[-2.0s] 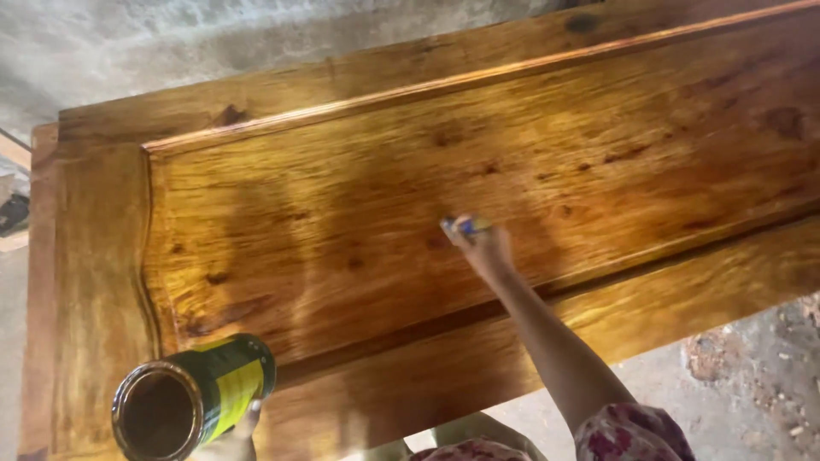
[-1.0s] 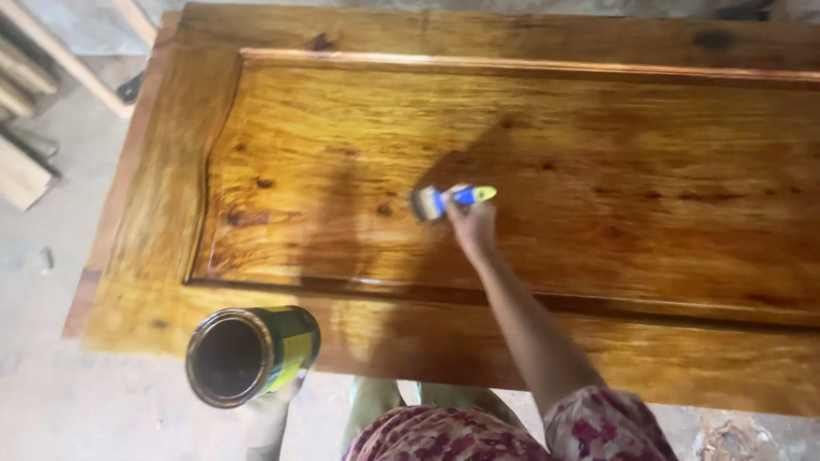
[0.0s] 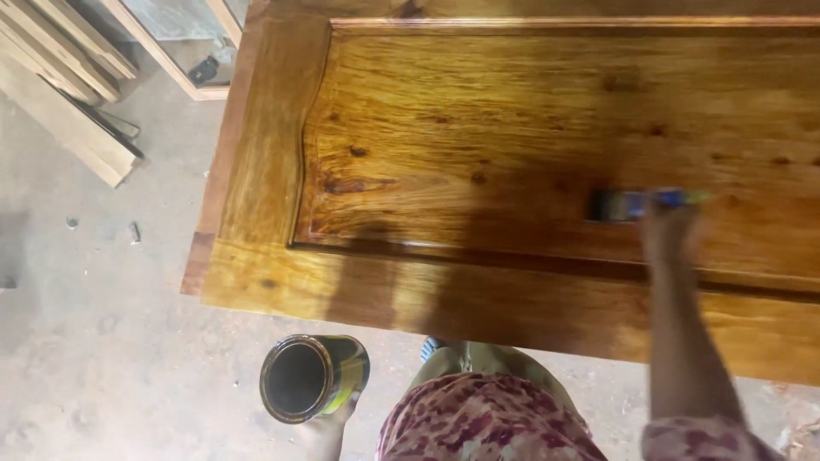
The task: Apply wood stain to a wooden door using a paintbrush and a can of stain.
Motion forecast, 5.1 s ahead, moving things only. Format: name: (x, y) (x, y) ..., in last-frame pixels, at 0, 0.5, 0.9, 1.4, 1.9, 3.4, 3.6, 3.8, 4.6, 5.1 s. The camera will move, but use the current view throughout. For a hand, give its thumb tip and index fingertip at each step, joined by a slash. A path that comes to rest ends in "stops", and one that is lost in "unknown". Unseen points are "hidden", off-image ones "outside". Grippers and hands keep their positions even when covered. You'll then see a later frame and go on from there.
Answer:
open stain can with yellow-green label: (313, 376) (294, 387) (280, 404) (269, 411) (267, 425) outside outside outside outside outside
blue paintbrush with yellow tip: (644, 202) (431, 203) (463, 184) (503, 204) (364, 213) (302, 195) (308, 213) (306, 187) (281, 212) (251, 288)
left hand: (360, 389)/(308, 353) (339, 399)/(291, 361) (325, 415)/(280, 380) (315, 419)/(271, 387) (313, 430)/(270, 397) outside/(232, 460) outside outside outside outside
right hand: (647, 192)/(655, 199) (424, 208)/(424, 203) (468, 180)/(466, 179) (496, 203)/(501, 201) (353, 207)/(358, 204) (291, 195)/(298, 193) (294, 197)/(302, 193) (293, 183)/(302, 178) (271, 216)/(286, 213) (235, 292)/(245, 289)

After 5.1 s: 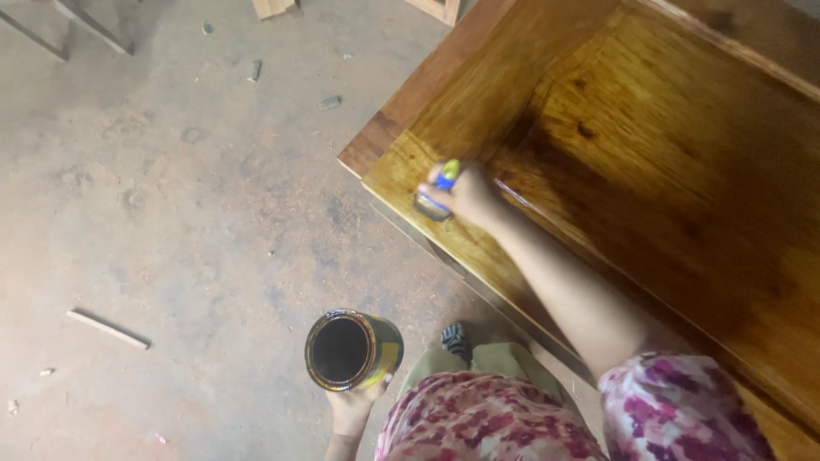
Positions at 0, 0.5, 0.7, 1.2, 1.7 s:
open stain can with yellow-green label: (352, 350) (345, 369) (341, 378) (343, 370) (389, 330)
blue paintbrush with yellow tip: (441, 190) (417, 189) (395, 182) (419, 189) (580, 284)
left hand: (390, 376)/(343, 334) (385, 391)/(334, 352) (382, 398)/(328, 359) (385, 390)/(336, 350) (430, 356)/(396, 300)
right hand: (425, 184)/(435, 187) (400, 190)/(414, 196) (379, 182)/(396, 189) (402, 193)/(417, 203) (563, 271)/(575, 279)

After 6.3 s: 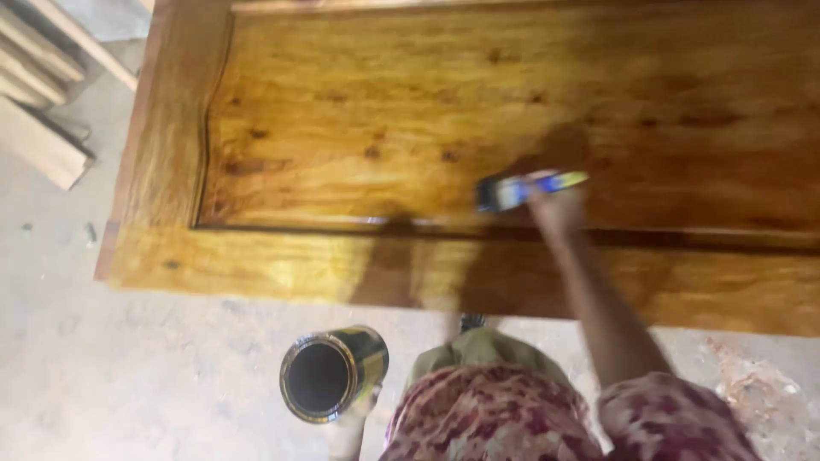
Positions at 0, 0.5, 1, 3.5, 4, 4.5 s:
open stain can with yellow-green label: (332, 373) (328, 433) outside hidden hidden hidden
blue paintbrush with yellow tip: (528, 188) (457, 273) (539, 246) (470, 311) (304, 333) (264, 327)
right hand: (528, 179)/(529, 180) (450, 271)/(453, 264) (544, 240)/(547, 237) (473, 300)/(469, 294) (307, 321)/(309, 317) (264, 309)/(266, 310)

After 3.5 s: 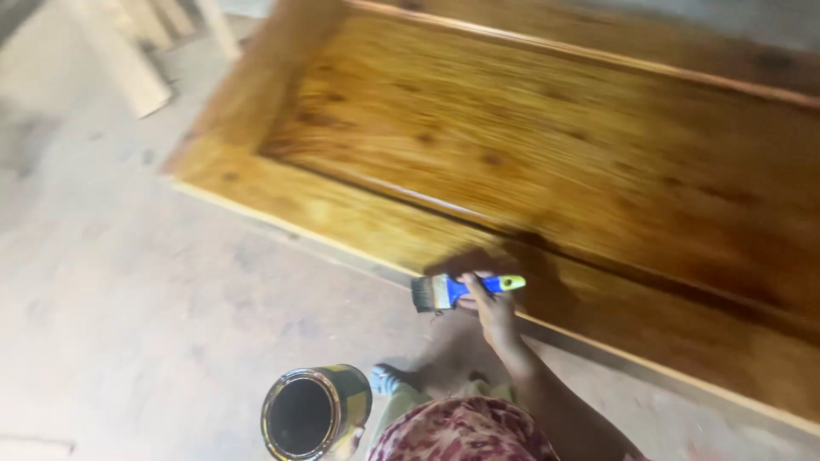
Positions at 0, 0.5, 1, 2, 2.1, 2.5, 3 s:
open stain can with yellow-green label: hidden hidden hidden (178, 403) (181, 400) (164, 376) (104, 344)
blue paintbrush with yellow tip: (464, 289) (314, 263) (281, 251) (268, 235) (268, 236) (269, 229) (214, 211)
right hand: (470, 279)/(468, 276) (321, 252)/(323, 252) (287, 234)/(288, 238) (274, 216)/(275, 223) (275, 216)/(276, 223) (277, 211)/(275, 217) (221, 193)/(221, 199)

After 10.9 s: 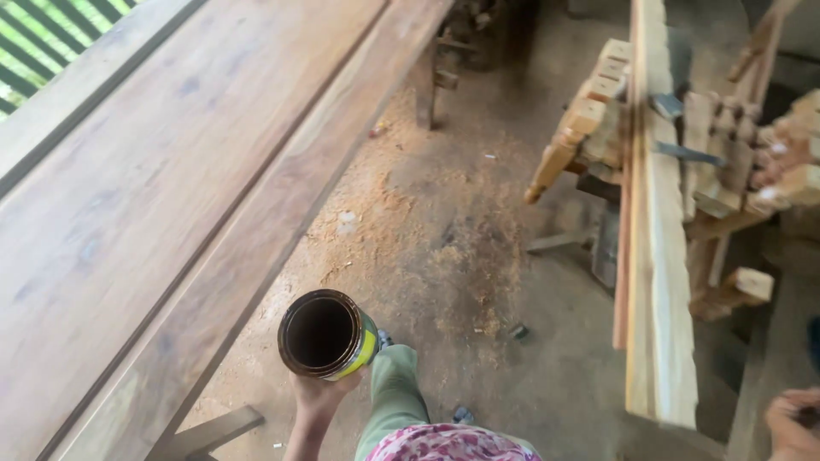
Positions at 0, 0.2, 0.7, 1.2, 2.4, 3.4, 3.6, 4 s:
open stain can with yellow-green label: (328, 334) (283, 283) (208, 170) (239, 120) (241, 101) stops
blue paintbrush with yellow tip: hidden (686, 279) (545, 188) (479, 87) outside (227, 72) (221, 69) (208, 37)
left hand: (364, 363)/(327, 320) (322, 307)/(278, 268) (245, 181)/(195, 173) (270, 129)/(224, 133) (281, 230)/(245, 247) (259, 265)/(224, 291) (259, 262)/(221, 286) (258, 201)/(215, 207)

